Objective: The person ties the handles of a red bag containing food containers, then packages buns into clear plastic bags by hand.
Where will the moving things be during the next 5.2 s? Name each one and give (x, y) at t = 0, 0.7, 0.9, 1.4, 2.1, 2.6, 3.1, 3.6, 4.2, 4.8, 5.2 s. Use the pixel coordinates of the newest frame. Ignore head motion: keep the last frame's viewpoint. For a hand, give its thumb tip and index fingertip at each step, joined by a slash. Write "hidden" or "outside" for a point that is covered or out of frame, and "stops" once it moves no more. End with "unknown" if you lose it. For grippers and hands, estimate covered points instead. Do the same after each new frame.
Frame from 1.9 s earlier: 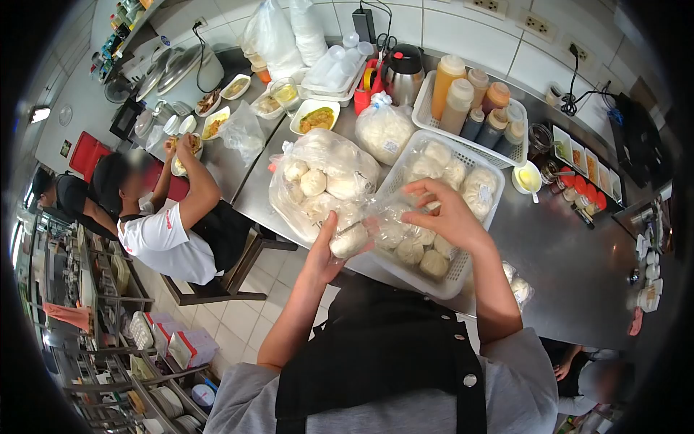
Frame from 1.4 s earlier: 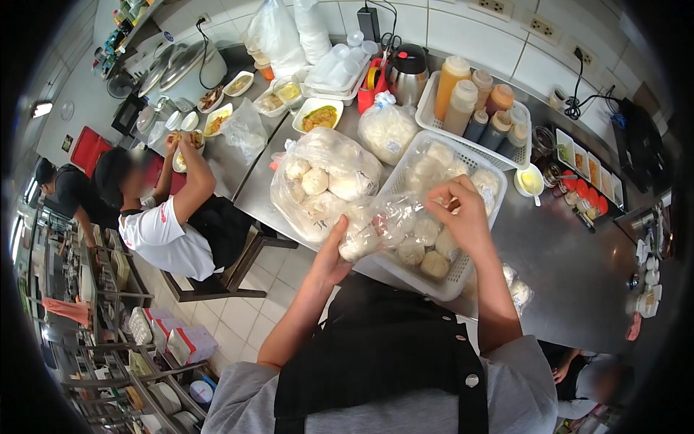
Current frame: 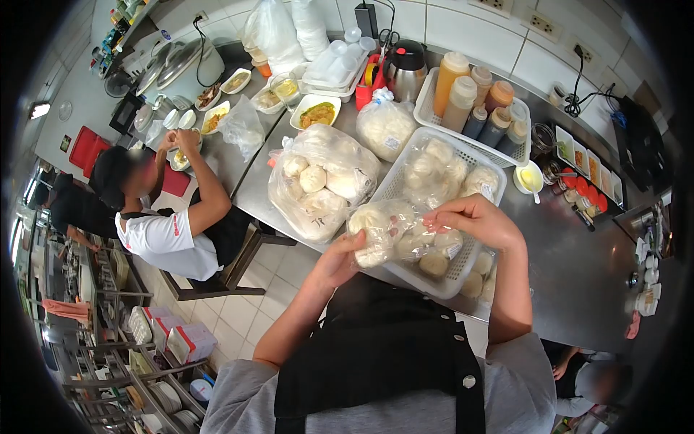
small clear bag of two buns: (374, 234) (377, 228) (379, 227) (382, 215) (390, 225) (385, 220) (338, 200) (378, 211) (386, 223) (394, 196) (398, 196)
left hand: (362, 229)/(383, 217) (357, 212)/(380, 213) (359, 209)/(386, 211) (365, 208)/(388, 203) (383, 227)/(394, 209) (393, 239)/(384, 198) (343, 202)/(347, 177) (341, 220)/(363, 190) (367, 207)/(375, 206) (379, 215)/(356, 162) (383, 216)/(378, 171)
right hand: (441, 218)/(432, 221) (405, 245)/(395, 231) (400, 251)/(392, 231) (400, 242)/(392, 214) (395, 240)/(410, 251) (392, 235)/(396, 236) (445, 187)/(440, 176) (401, 190)/(395, 187) (400, 195)/(397, 199) (407, 205)/(407, 173) (417, 221)/(419, 173)

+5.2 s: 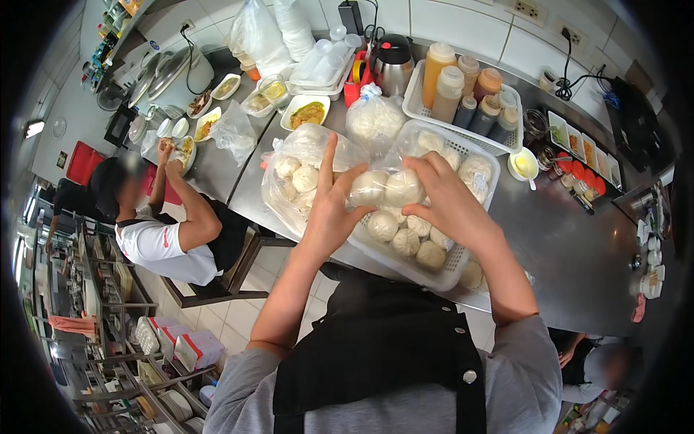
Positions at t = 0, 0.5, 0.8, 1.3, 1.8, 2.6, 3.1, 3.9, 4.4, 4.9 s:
small clear bag of two buns: (386, 189) (383, 212) (379, 213) (376, 217) (372, 221) (372, 221) hidden hidden hidden hidden
small clear bag of two buns: (306, 178) (306, 178) (306, 178) (297, 178) (300, 178) (324, 202) (360, 216) (355, 221) (365, 228) (371, 222)
left hand: (373, 211)/(365, 165) (375, 248)/(351, 225) (382, 254)/(381, 232) (370, 252)/(373, 232) (333, 240)/(328, 220) (335, 218)/(322, 191) (345, 214)/(370, 197) (331, 210)/(356, 202) (341, 207)/(367, 205) (350, 210)/(375, 211)
right hand: (408, 213)/(405, 165) (396, 207)/(390, 182) (385, 211)/(387, 198) (307, 191)/(300, 179) (309, 188)/(295, 172) (379, 178)/(382, 152) (417, 150)/(416, 158) (407, 218)/(391, 206) (398, 224)/(381, 205) (390, 223)/(385, 211)

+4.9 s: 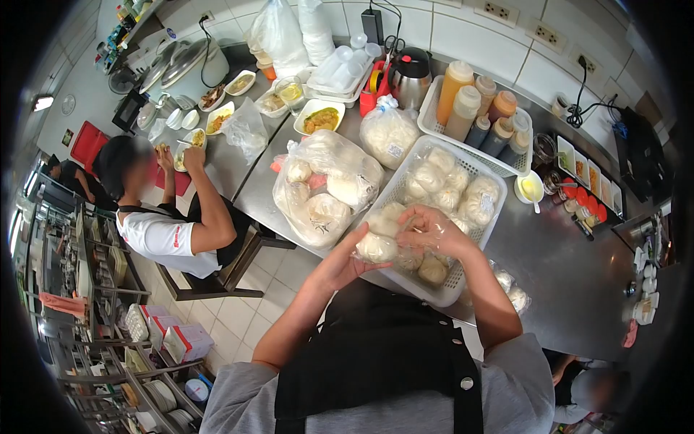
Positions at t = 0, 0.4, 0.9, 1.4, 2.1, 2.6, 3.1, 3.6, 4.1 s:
small clear bag of two buns: (382, 234) (383, 233) (381, 222) (375, 224) (391, 238) (393, 233) (392, 224) (387, 231) (377, 226)
left hand: (362, 222)/(386, 223) (364, 218)/(389, 220) (355, 212)/(378, 205) (377, 225)/(372, 190) (367, 213)/(382, 204) (354, 215)/(379, 213) (360, 223)/(381, 219) (370, 226)/(376, 208) (382, 228)/(379, 209)
right hand: (400, 237)/(396, 225) (400, 256)/(397, 244) (392, 240)/(396, 241) (402, 217)/(403, 231) (398, 221)/(406, 236) (412, 211)/(421, 224) (422, 208)/(420, 219) (414, 230)/(406, 223) (394, 233)/(397, 213)

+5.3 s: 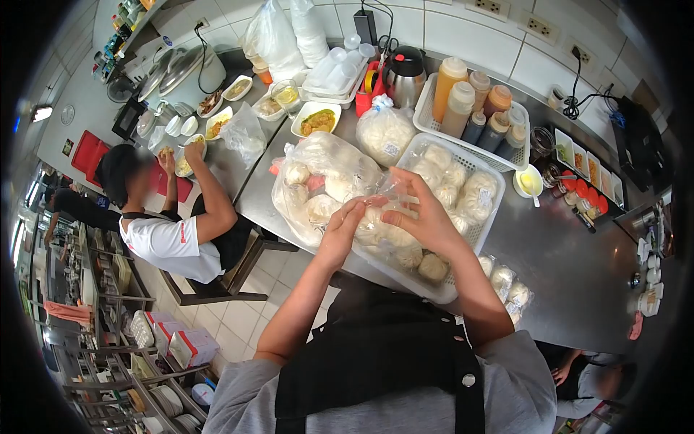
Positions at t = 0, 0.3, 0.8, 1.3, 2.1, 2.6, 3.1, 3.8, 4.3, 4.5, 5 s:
small clear bag of two buns: (377, 225) (379, 232) (386, 224) (374, 210) (383, 222) (386, 225) (382, 224) (401, 234) (409, 228) (406, 212) (410, 216)
left hand: (364, 205)/(382, 203) (357, 214)/(372, 203) (358, 205)/(380, 190) (341, 191)/(354, 185) (350, 218)/(362, 202) (365, 204)/(382, 197) (358, 209)/(374, 197) (321, 187)/(323, 174) (331, 188)/(330, 178) (383, 230)/(381, 192) (395, 238)/(391, 195)
right hand: (382, 215)/(397, 173) (389, 226)/(389, 222) (401, 192)/(396, 193) (392, 221)/(395, 188) (380, 223)/(384, 203) (404, 196)/(407, 205) (399, 196)/(405, 185) (406, 231)/(398, 209) (415, 228)/(406, 207) (420, 208)/(417, 186) (427, 238)/(434, 198)

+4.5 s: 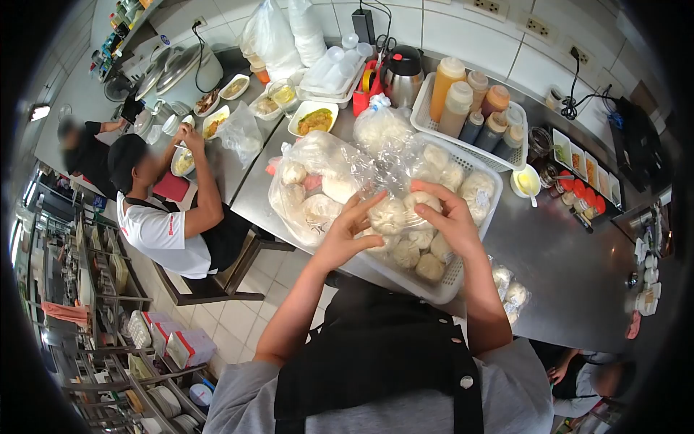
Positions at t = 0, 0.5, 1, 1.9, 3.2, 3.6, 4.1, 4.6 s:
small clear bag of two buns: (403, 212) (407, 216) (431, 234) (401, 253) stops
small clear bag of two buns: (340, 188) (340, 188) (340, 188) (321, 190) (313, 224) (329, 224) (338, 238) (339, 236)
left hand: (380, 230)/(378, 192) (393, 238)/(388, 195) (412, 267)/(413, 250) (334, 318)/(336, 319) (310, 225)/(310, 205) (315, 218)/(322, 203) (313, 218)/(351, 213) (315, 221)/(345, 213)
right hand: (418, 208)/(414, 186) (425, 238)/(432, 198) (440, 216)/(438, 194) (324, 191)/(322, 181) (358, 201)/(353, 189) (386, 205)/(393, 194) (377, 243)/(375, 230) (401, 244)/(380, 227)

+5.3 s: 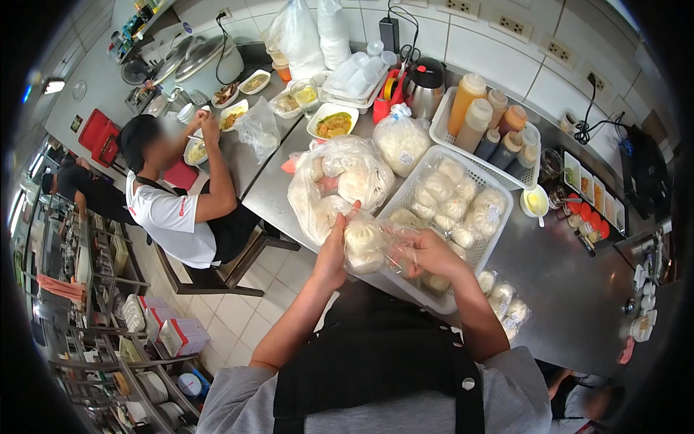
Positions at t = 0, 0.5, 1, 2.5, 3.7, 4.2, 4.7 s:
small clear bag of two buns: (364, 245) (376, 242) (373, 235) (381, 222) (378, 226) (384, 219) (385, 221)
left hand: (340, 215)/(361, 207) (354, 225)/(371, 218) (359, 227)/(375, 231) (364, 235)/(382, 224) (362, 226)/(374, 223) (348, 212)/(371, 211) (347, 214)/(365, 206)
right hand: (394, 244)/(386, 244) (392, 239)/(389, 233) (394, 244)/(389, 238) (400, 221)/(402, 240) (395, 258)/(393, 235) (406, 241)/(402, 227) (407, 241)/(409, 212)

